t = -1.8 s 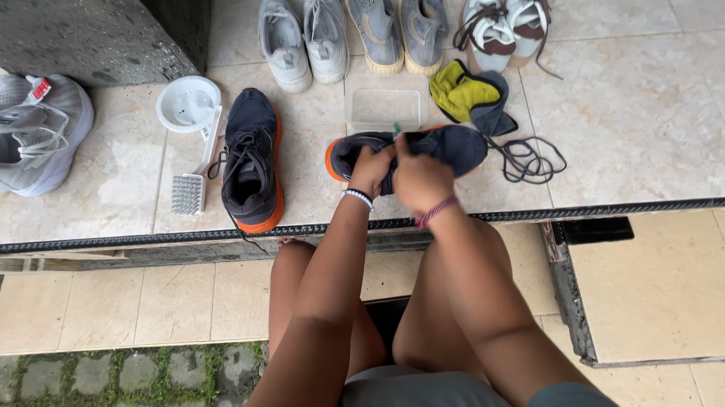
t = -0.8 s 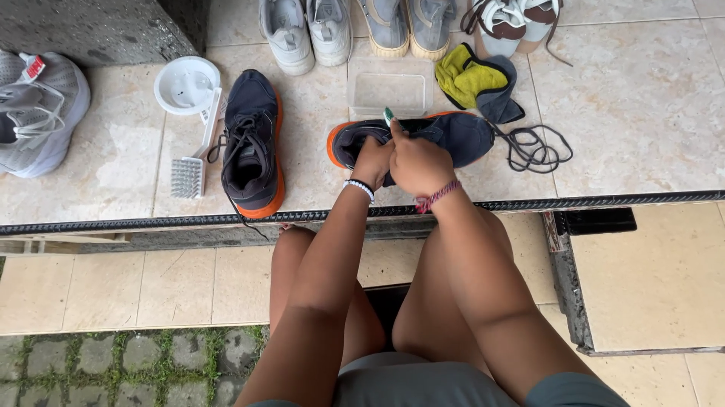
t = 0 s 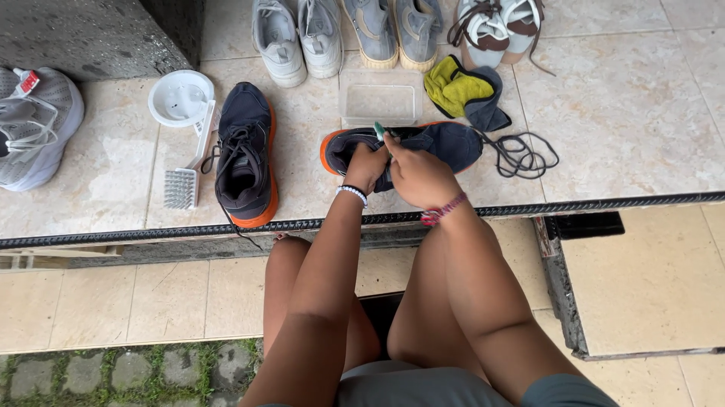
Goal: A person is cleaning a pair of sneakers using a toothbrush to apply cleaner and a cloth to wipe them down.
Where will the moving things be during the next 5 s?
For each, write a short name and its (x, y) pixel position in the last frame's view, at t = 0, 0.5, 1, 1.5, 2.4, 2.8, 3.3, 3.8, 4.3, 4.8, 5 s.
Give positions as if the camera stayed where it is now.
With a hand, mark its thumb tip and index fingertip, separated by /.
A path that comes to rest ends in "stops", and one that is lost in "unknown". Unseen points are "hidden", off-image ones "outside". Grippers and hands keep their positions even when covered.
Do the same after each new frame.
green toothbrush: (392, 147) (386, 138) (387, 146) (386, 143) (395, 152) (387, 148) (384, 147) (390, 153) (384, 148) (368, 141) (373, 149)
right hand: (399, 163)/(389, 134) (390, 145)/(376, 126) (394, 154)/(385, 132) (391, 152)/(382, 130) (400, 163)/(390, 139) (392, 158)/(383, 131) (388, 158)/(379, 132) (399, 162)/(387, 135) (396, 159)/(381, 134) (372, 149)/(365, 119) (381, 164)/(362, 141)

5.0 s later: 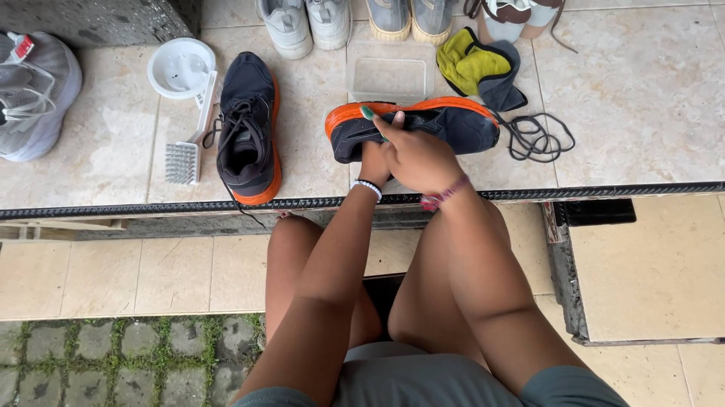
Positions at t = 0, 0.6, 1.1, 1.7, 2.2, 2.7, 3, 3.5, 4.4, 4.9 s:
navy sneaker with orange sole: (411, 129) (410, 135) (411, 133) (413, 140) (414, 144) (412, 138) (412, 134) (412, 143) (413, 137) (412, 137)
green toothbrush: (385, 132) (393, 146) (400, 135) (416, 102) (404, 102) (376, 131) (384, 142) (386, 146) (385, 143) (378, 136)
left hand: (402, 140)/(403, 129) (402, 137)/(402, 127) (399, 138)/(402, 134) (409, 137)/(401, 125) (408, 141)/(397, 125) (406, 152)/(389, 135) (412, 147)/(378, 129) (413, 152)/(398, 136) (410, 160)/(405, 145) (408, 138)/(400, 139)
right hand: (393, 149)/(374, 123) (397, 160)/(389, 131) (396, 138)/(401, 115) (402, 101)/(410, 99) (397, 100)/(401, 101) (382, 143)/(382, 123) (399, 161)/(394, 138) (389, 166)/(378, 134) (393, 167)/(379, 132) (381, 152)/(367, 127)

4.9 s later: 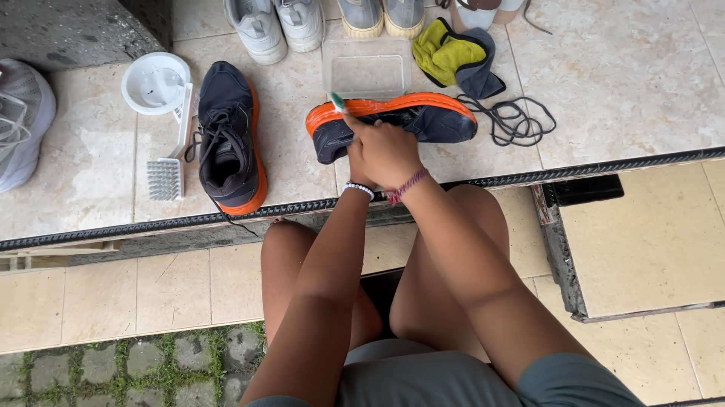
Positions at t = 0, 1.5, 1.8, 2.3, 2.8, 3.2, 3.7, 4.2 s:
green toothbrush: (356, 125) (362, 137) (380, 118) (379, 121) (350, 135) (347, 116) (390, 81) (373, 86)
left hand: (388, 125)/(380, 126) (394, 143)/(363, 123) (390, 146)/(384, 131) (384, 132)/(373, 116) (385, 119)/(362, 108) (374, 119)/(347, 110) (383, 130)/(384, 124) (382, 130)/(384, 124)
right hand: (360, 141)/(345, 117) (366, 180)/(362, 141) (387, 143)/(379, 104) (383, 143)/(378, 109) (357, 158)/(342, 123) (364, 152)/(363, 120) (395, 90)/(387, 73) (373, 94)/(363, 82)

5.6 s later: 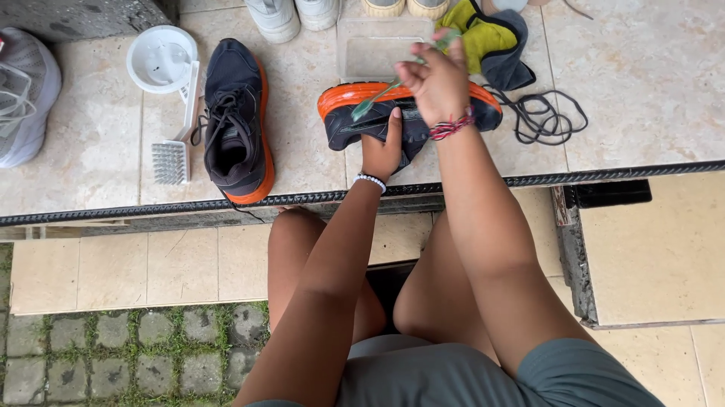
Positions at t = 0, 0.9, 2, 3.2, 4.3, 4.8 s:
green toothbrush: (402, 77) (389, 92) (438, 42) (405, 62) (360, 105) (385, 65)
right hand: (421, 49)/(436, 37) (400, 67)/(406, 61) (463, 27)/(464, 9) (436, 46)/(446, 40) (380, 71)/(385, 60) (401, 47)/(411, 34)

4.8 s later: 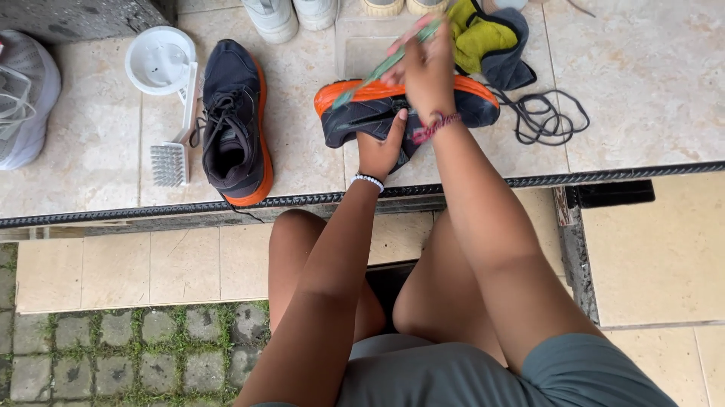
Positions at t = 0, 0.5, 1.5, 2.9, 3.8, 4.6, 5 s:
green toothbrush: (385, 66) (360, 103) (428, 33) (339, 117) (379, 66) (434, 32) (426, 43)
left hand: (404, 116)/(395, 106) (404, 113)/(397, 106) (368, 115)/(380, 106) (377, 123)/(375, 109) (376, 117)/(383, 112) (377, 112)/(386, 110) (393, 124)/(394, 115)
right hand: (402, 48)/(411, 35) (377, 67)/(382, 56) (434, 30)/(428, 16) (354, 90)/(346, 72) (378, 63)/(388, 43) (435, 25)/(426, 26) (417, 45)/(420, 47)

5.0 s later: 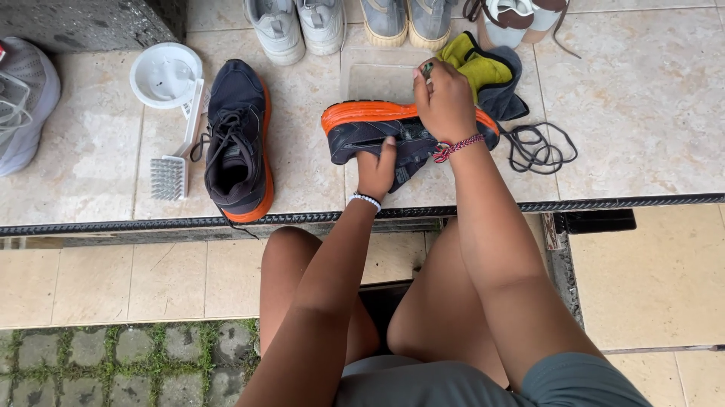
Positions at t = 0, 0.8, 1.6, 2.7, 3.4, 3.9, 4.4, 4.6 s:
navy sneaker with orange sole: (409, 132) (394, 131) (395, 140) stops
green toothbrush: (428, 71) (467, 78) (453, 75) (427, 95) (413, 103) (432, 86) (426, 90) (419, 106)
left hand: (393, 143)/(393, 135) (363, 110)/(377, 112) (422, 126)/(404, 110) (392, 117)/(410, 92) (371, 84)/(409, 104) (378, 91)/(407, 103) (376, 94)/(406, 112) (388, 101)/(405, 120)
right hand: (420, 73)/(422, 75) (490, 54)/(497, 25) (467, 58)/(462, 51) (438, 72)/(432, 75) (441, 71)/(429, 76) (451, 66)/(440, 67) (447, 64)/(437, 73) (425, 79)/(423, 89)

